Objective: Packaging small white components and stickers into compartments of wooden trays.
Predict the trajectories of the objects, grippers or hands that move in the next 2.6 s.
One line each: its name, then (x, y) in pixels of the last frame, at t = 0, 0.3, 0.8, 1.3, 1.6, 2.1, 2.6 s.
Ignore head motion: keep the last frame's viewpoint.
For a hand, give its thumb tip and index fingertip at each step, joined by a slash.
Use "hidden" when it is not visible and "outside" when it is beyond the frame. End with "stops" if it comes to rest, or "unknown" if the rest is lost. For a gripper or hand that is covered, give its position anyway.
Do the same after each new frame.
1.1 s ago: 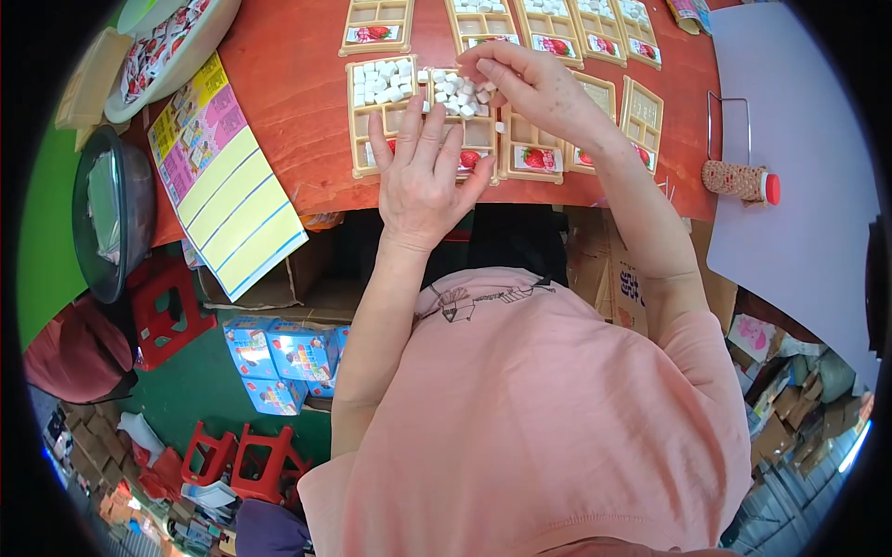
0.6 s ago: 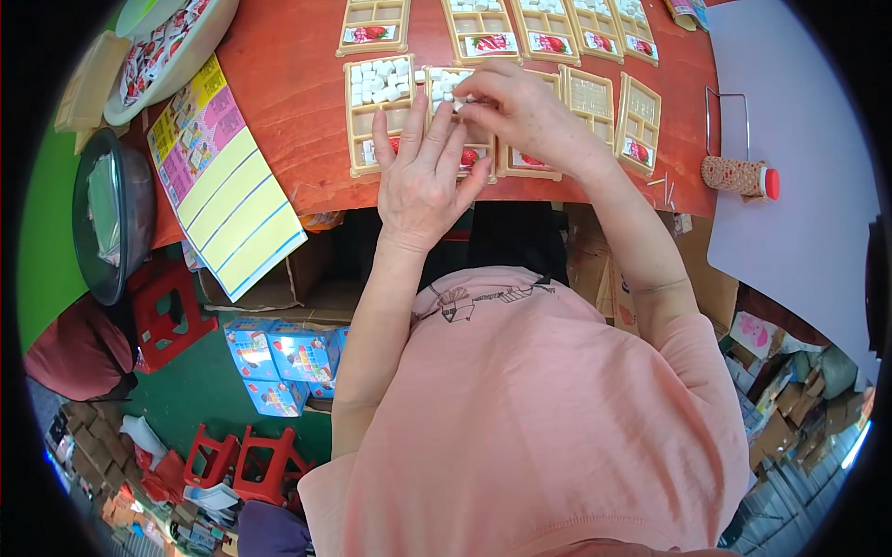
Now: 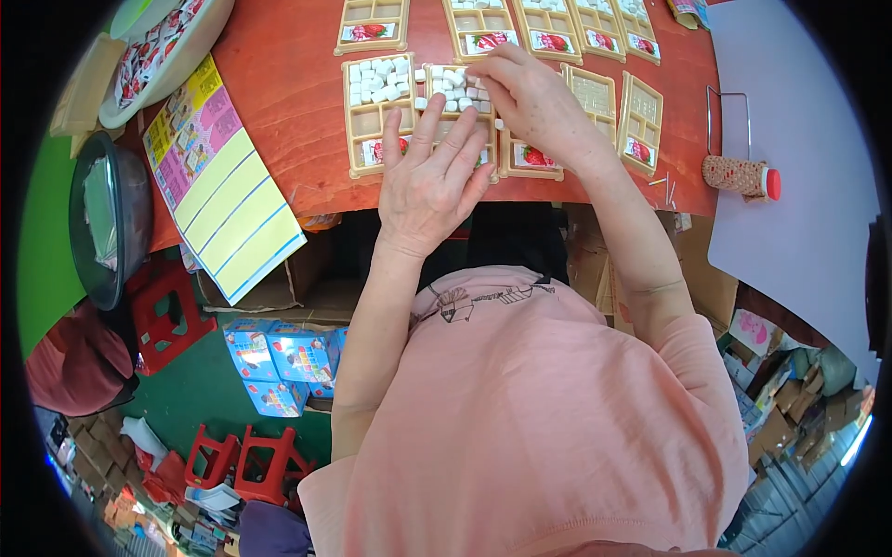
left hand: (483, 163)/(479, 134) (479, 163)/(476, 137) (475, 161)/(453, 140) (492, 166)/(472, 131) (489, 167)/(468, 131) stops
right hand: (487, 82)/(474, 69) (474, 81)/(448, 64) (434, 82)/(437, 71) (483, 84)/(484, 72) (502, 125)/(508, 112) (466, 81)/(451, 61) (426, 68)/(431, 54)

